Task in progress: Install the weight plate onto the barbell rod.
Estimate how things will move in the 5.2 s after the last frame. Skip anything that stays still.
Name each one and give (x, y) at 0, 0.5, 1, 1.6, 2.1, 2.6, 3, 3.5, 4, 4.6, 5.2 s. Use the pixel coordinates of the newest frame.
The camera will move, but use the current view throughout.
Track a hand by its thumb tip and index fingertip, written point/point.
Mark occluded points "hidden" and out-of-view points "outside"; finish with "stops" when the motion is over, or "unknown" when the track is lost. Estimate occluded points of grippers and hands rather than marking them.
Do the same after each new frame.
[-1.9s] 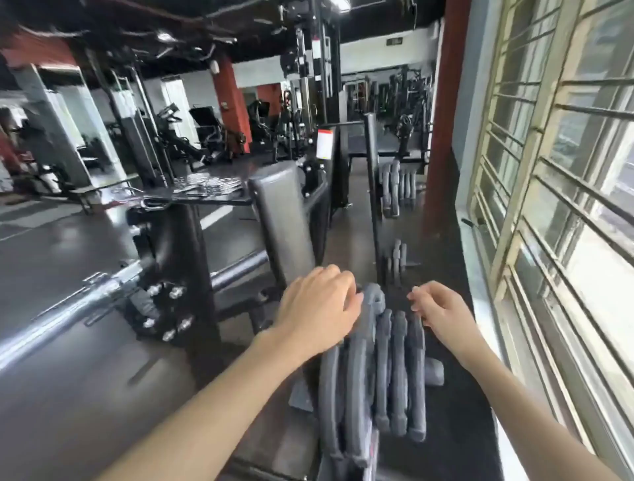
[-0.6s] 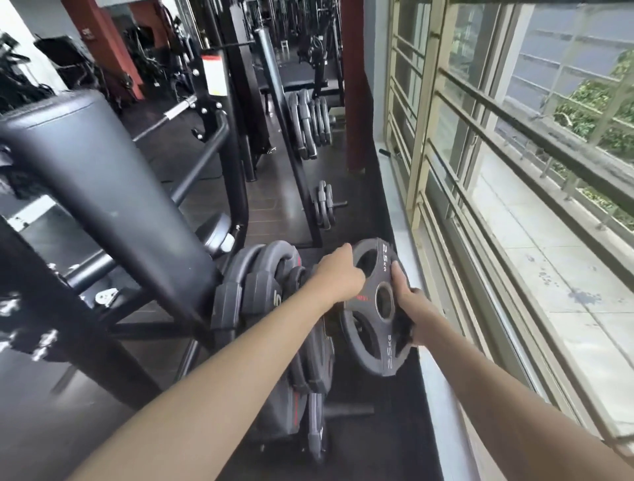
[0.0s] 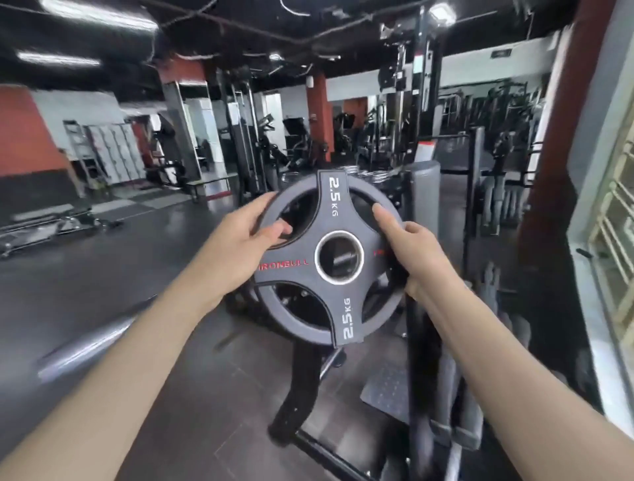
black 2.5 kg weight plate: (335, 258) (6, 379) (19, 384) (96, 339) (177, 296) (248, 256) stops
black 2.5 kg weight plate: (519, 342) (519, 342) (519, 342) (519, 342) (519, 342) (519, 342) (519, 342) (519, 342) (519, 342) (512, 375) (571, 393)
left hand: (284, 222)/(297, 194) outside outside/(26, 333) (74, 276)/(86, 291) (155, 246)/(165, 256) (225, 215)/(231, 221) (226, 213)/(231, 223) (308, 233)/(314, 238) (531, 290)/(526, 287) (541, 336)/(520, 329) (591, 351)/(601, 331)
right hand: (373, 208)/(377, 234) (25, 295)/(93, 311) outside/(32, 331) (81, 293)/(104, 304) (168, 262)/(190, 269) (246, 227)/(259, 231) (245, 219)/(257, 228) (334, 239)/(323, 245) (569, 352)/(555, 354) (531, 351)/(512, 396) (581, 380)/(544, 385)

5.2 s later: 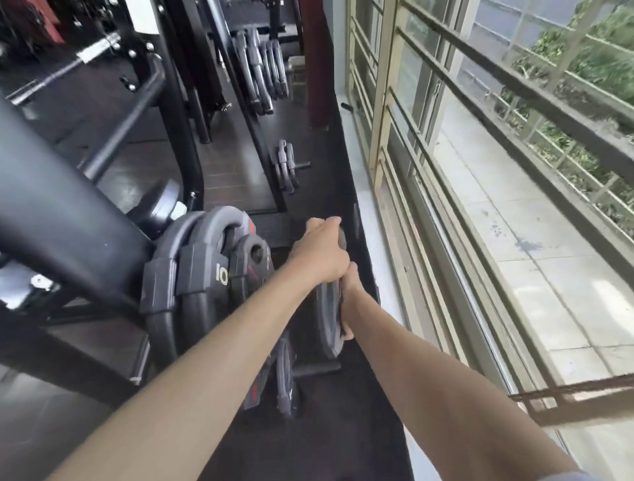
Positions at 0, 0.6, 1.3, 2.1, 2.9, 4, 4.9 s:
black 2.5 kg weight plate: (330, 293) (62, 229) hidden hidden hidden outside outside
left hand: (329, 253)/(339, 219) outside unknown
right hand: (342, 264)/(317, 283) (140, 147)/(146, 206) unknown

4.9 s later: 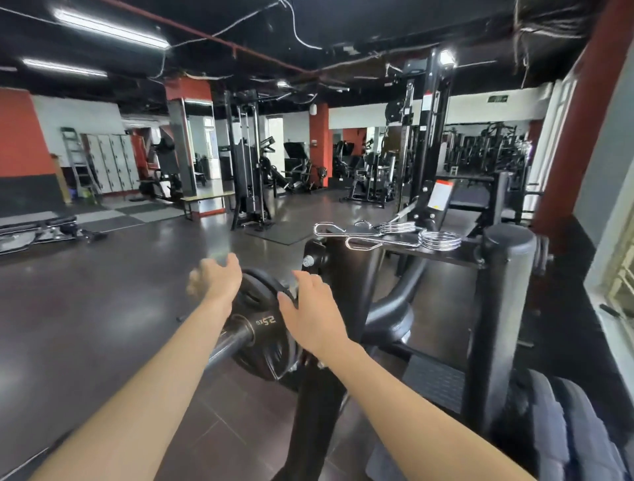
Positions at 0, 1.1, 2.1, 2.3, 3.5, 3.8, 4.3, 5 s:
left hand: (231, 258)/(216, 267) (622, 453)/(577, 432) outside/(628, 439) outside outside outside outside outside
right hand: (283, 291)/(293, 272) outside outside outside (168, 337)/(214, 392) outside outside outside

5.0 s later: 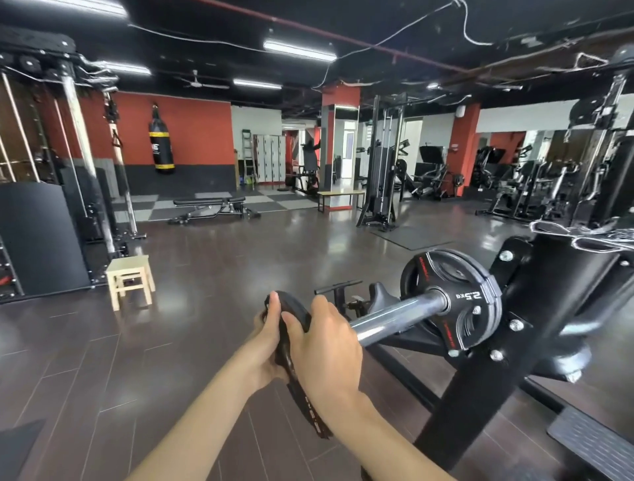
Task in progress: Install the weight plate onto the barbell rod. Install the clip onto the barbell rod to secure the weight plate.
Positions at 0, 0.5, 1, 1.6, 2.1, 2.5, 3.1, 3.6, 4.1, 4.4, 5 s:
black 2.5 kg weight plate: (295, 362) (339, 351) (405, 320) (433, 307) stops
silver spring clip: (589, 233) (589, 233) (589, 233) (589, 233) (589, 233) (589, 233) outside (585, 191) (435, 206) (353, 249) (261, 298)
left hand: (276, 290)/(284, 308) (334, 273)/(327, 307) (397, 266)/(389, 275) (436, 269)/(412, 261) (437, 273)/(418, 266) (535, 218)/(541, 215) outside (590, 168)/(571, 193) (415, 191)/(420, 180) (342, 215)/(340, 223) (280, 240)/(270, 258)
right hand: (289, 307)/(313, 318) (341, 288)/(362, 300) (417, 281)/(436, 288) (447, 268)/(464, 253) (448, 266)/(464, 249) (612, 201)/(601, 214) outside outside (534, 184)/(527, 186) (379, 222)/(385, 241) (263, 356)/(316, 308)

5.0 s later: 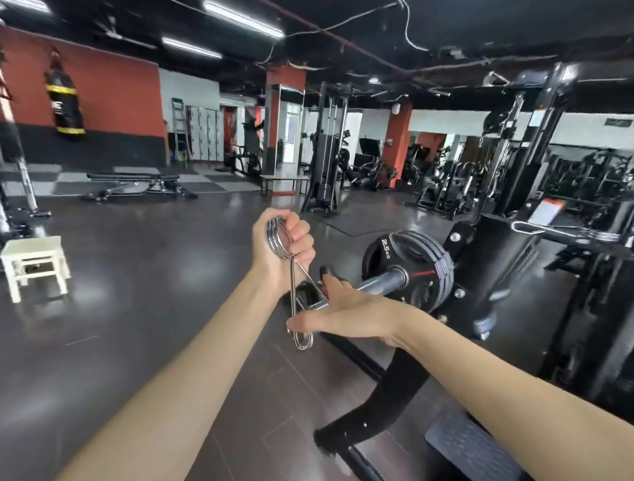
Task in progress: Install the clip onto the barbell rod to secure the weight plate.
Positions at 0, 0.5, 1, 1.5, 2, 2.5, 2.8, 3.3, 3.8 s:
silver spring clip: (290, 266) (303, 329) (297, 344) (305, 348) (299, 345) (321, 334) (326, 338) (327, 332) (333, 332)
left hand: (291, 214)/(288, 230) (271, 293)/(284, 318) (295, 307)/(297, 330) (299, 307)/(306, 334) (305, 303)/(307, 338) (327, 299)/(321, 332) (327, 294)/(322, 331) (328, 296)/(322, 326) (321, 301)/(316, 331)
right hand: (290, 320)/(320, 279) (333, 350)/(338, 308) (332, 338)/(325, 311) (341, 340)/(336, 315) (336, 331)/(332, 314) (334, 348)/(349, 313) (347, 314)/(358, 342) (330, 302)/(345, 353) (340, 348)/(351, 377)

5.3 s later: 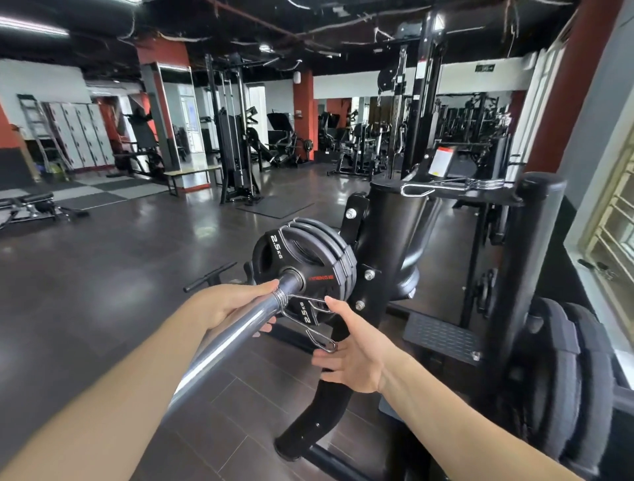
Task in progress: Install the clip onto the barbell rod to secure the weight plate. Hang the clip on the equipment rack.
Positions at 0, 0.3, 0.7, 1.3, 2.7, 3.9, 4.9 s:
silver spring clip: (299, 310) (302, 306) (312, 290) (314, 288) (319, 300) stops
silver spring clip: (466, 186) (466, 186) (466, 186) (466, 186) (466, 186) (467, 181) outside
left hand: (280, 284)/(277, 313) (283, 280)/(282, 306) (295, 269)/(293, 296) (296, 272)/(293, 295) (293, 260)/(268, 279) (440, 183)/(435, 185) outside
right hand: (319, 300)/(321, 336) (324, 304)/(324, 314) (335, 288)/(338, 295) (335, 283)/(339, 296) (337, 242)/(354, 239) (469, 216)/(457, 214) (48, 231)/(38, 260)

